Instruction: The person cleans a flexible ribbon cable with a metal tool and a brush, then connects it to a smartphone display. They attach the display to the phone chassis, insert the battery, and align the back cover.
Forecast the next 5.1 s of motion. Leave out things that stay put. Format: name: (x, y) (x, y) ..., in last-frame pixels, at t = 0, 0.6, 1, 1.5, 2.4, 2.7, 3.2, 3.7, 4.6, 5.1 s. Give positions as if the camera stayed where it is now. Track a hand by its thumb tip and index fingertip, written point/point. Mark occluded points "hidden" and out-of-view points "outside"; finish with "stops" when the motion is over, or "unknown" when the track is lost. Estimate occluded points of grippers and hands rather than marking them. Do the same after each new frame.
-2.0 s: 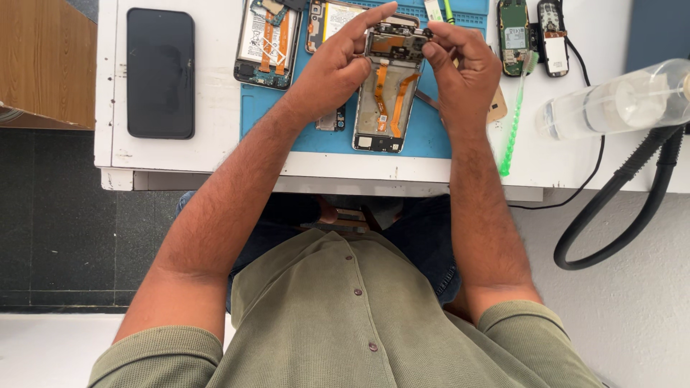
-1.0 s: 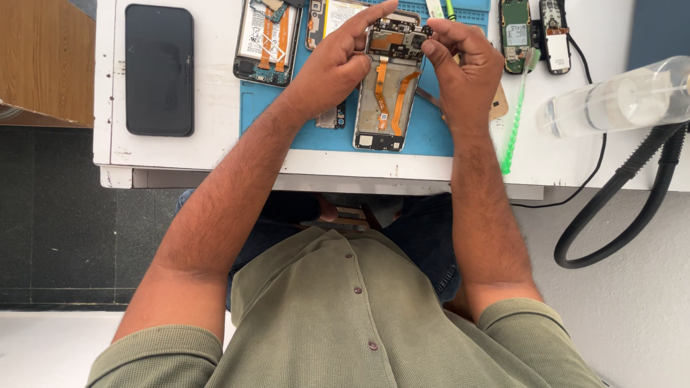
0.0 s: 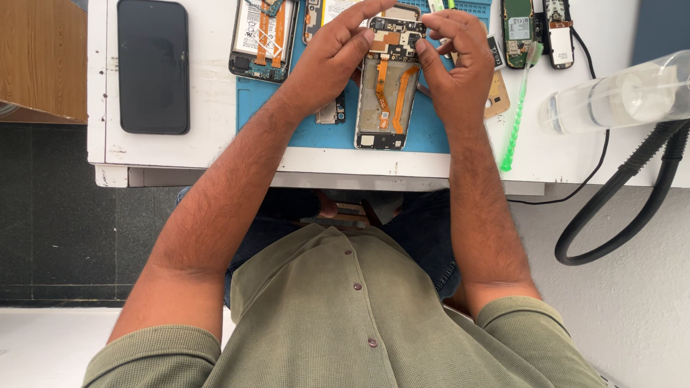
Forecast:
phone chassis with orange ribbon cables: (388, 81) (390, 83) (392, 85) (391, 71) (390, 67) (393, 74) (399, 81) (398, 76) (408, 61) (406, 65)
black motherboard with copper patch: (396, 39) (400, 40) (400, 42) (395, 26) (393, 24) (399, 30) (406, 38) (403, 33) (401, 22) (402, 26)
left hand: (368, 31)/(389, 0) (381, 37)/(394, 5) (383, 38)/(398, 14) (371, 24)/(378, 30) (370, 23)/(366, 42) (375, 29)/(377, 35) (383, 38)/(377, 52) (381, 31)/(382, 38) (383, 24)/(389, 33) (379, 26)/(384, 31)
right hand: (419, 42)/(424, 21) (425, 47)/(432, 20) (444, 42)/(433, 20) (430, 76)/(422, 30) (423, 85)/(417, 25) (426, 68)/(422, 36) (441, 50)/(434, 56) (465, 46)/(448, 26) (391, 70)/(404, 50) (397, 62)/(401, 39)

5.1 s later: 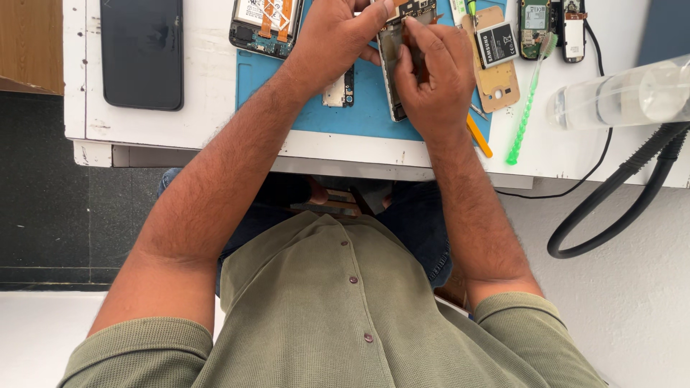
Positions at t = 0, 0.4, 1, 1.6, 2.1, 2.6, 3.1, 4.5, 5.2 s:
phone chassis with orange ribbon cables: (412, 48) (412, 48) (410, 48) (411, 47) (408, 64) (408, 68) (398, 51) (396, 45) (404, 59)
black motherboard with copper patch: (410, 6) (409, 7) (412, 12) (415, 11) (418, 11) (420, 14) hidden outside (421, 5)
left hand: (386, 4)/(389, 10) (385, 4)/(389, 12) (386, 6)/(392, 18) (384, 5)/(393, 18) (396, 9)/(393, 39) (403, 10)/(398, 43) (391, 2)/outside outside/(386, 11) outside
right hand: (403, 46)/(409, 20) (400, 46)/(402, 20) (397, 40)/(396, 25) (400, 44)/(395, 41) (431, 16)/(431, 2) (406, 34)/(410, 6) (401, 9)/(405, 0) (392, 10)/outside (403, 24)/outside

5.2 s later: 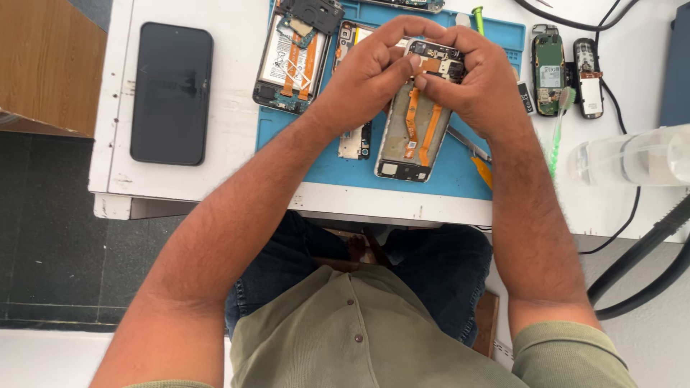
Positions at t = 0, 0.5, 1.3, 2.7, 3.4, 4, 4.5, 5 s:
phone chassis with orange ribbon cables: (419, 112) (429, 110) (428, 115) (424, 105) (423, 109) (387, 67) (369, 40) (390, 54)
black motherboard with copper patch: (436, 64) (444, 64) (445, 66) (444, 58) (445, 62) (401, 6) outside outside
left hand: (417, 59)/(433, 35) (424, 58)/(439, 35) (421, 60)/(440, 43) (420, 48)/(439, 23) (423, 53)/(440, 28) outside/(363, 8) outside outside
right hand: (418, 81)/(425, 53) (429, 82)/(437, 54) (442, 76)/(441, 48) (465, 92)/(466, 28) (462, 89)/(463, 39) (498, 44)/(495, 17) (407, 81)/(425, 49) (422, 94)/(426, 51)

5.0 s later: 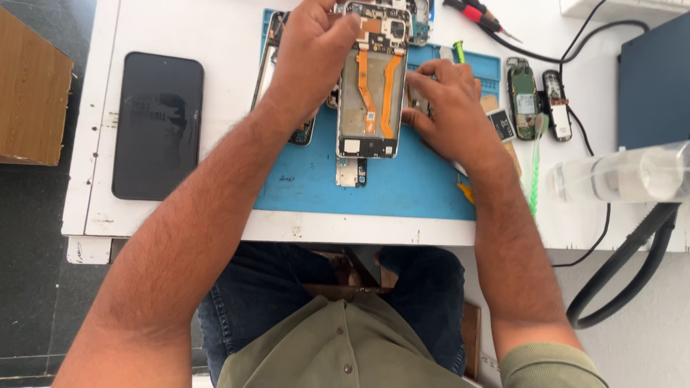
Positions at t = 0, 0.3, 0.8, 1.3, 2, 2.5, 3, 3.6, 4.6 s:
phone chassis with orange ribbon cables: (373, 81) (373, 80) (371, 69) (358, 58) (356, 77) (370, 102) (400, 99) (421, 68) (428, 67)
black motherboard with copper patch: (376, 28) (376, 26) (372, 16) (356, 8) (358, 19) (379, 53) (401, 46) (425, 18) (434, 17)
white battery with yellow edges: hidden hidden hidden hidden (432, 49) (471, 54) (443, 156) (448, 140) (451, 135)
left hand: (352, 22)/(359, 29) (350, 20)/(365, 6) (345, 10)/(357, 13) outside/(330, 23) (333, 13)/(344, 6) (359, 39)/(379, 24) (380, 38)/(393, 14) (191, 120)/(132, 55) (483, 361)/(547, 334)
right hand: (403, 118)/(405, 77) (405, 114)/(405, 78) (405, 118)/(404, 77) (398, 104)/(399, 73) (471, 39)/(463, 56) (524, 38)/(496, 50) (430, 103)/(421, 108) (447, 79)/(430, 77) (457, 79)/(437, 74)

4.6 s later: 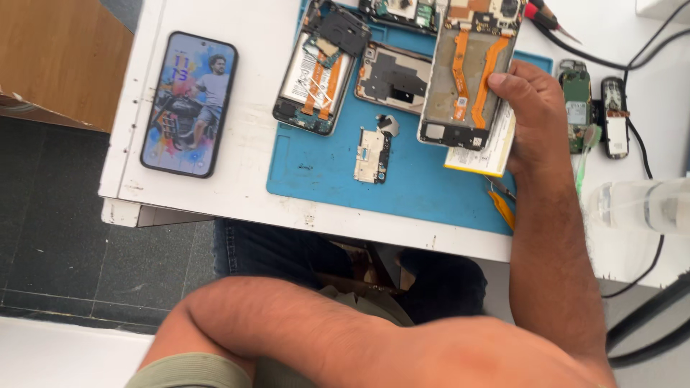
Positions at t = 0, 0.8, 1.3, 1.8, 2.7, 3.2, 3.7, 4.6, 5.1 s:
phone chassis with orange ribbon cables: (471, 65) (473, 69) (473, 68) (478, 68) (438, 62) (439, 78) (454, 96) (455, 96) (460, 95)
black motherboard with copper patch: (484, 12) (487, 18) (487, 15) (496, 12) (452, 8) (451, 24) (470, 47) (474, 48) (481, 46)
white battery with yellow edges: (486, 140) (484, 142) (487, 141) (486, 145) (511, 96) (521, 78) (464, 112) (449, 113) (452, 113)
left hand: (487, 381)/(561, 366) (292, 150)/(256, 99) (224, 105)/(164, 29) (452, 60)/outside (428, 59)/(434, 28) (435, 71)/(437, 41) (445, 70)/(451, 69) (444, 95)/(454, 53) (447, 96)/(457, 51)
right hand: (502, 80)/(480, 74) (502, 77)/(483, 72) (503, 78)/(484, 73) (503, 79)/(484, 71) (542, 54)/(561, 41) (560, 53)/(556, 38) (480, 98)/(505, 67) (480, 82)/(511, 52) (503, 75)/(495, 50)

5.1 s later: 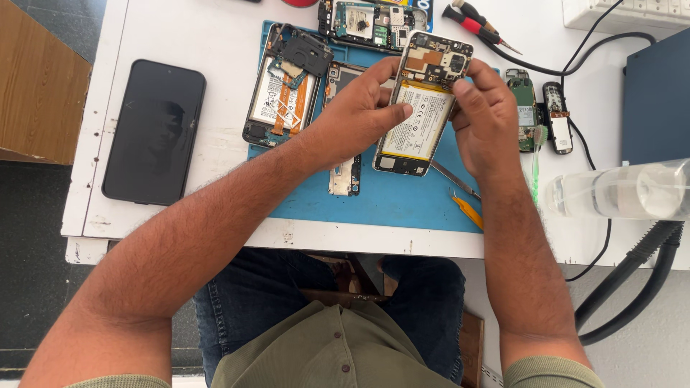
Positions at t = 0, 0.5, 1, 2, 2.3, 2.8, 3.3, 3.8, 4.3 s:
black motherboard with copper patch: (436, 59) (440, 63) (430, 51) (430, 59) (428, 58) (427, 65) (432, 66) (440, 71) (444, 81)
left hand: (409, 107)/(414, 65) (416, 113)/(417, 69) (410, 106)/(412, 57) (416, 112)/(416, 73) (415, 112)/(413, 74) (415, 120)/(412, 74) (414, 115)/(417, 86) (419, 122)/(425, 78) (419, 129)/(426, 77)
right hand: (458, 84)/(449, 62) (456, 85)/(452, 63) (429, 104)/(443, 52) (457, 84)/(475, 74) (452, 82)/(459, 84) (446, 84)/(452, 90) (468, 89)/(455, 75) (458, 96)/(457, 81) (455, 102)/(455, 87)

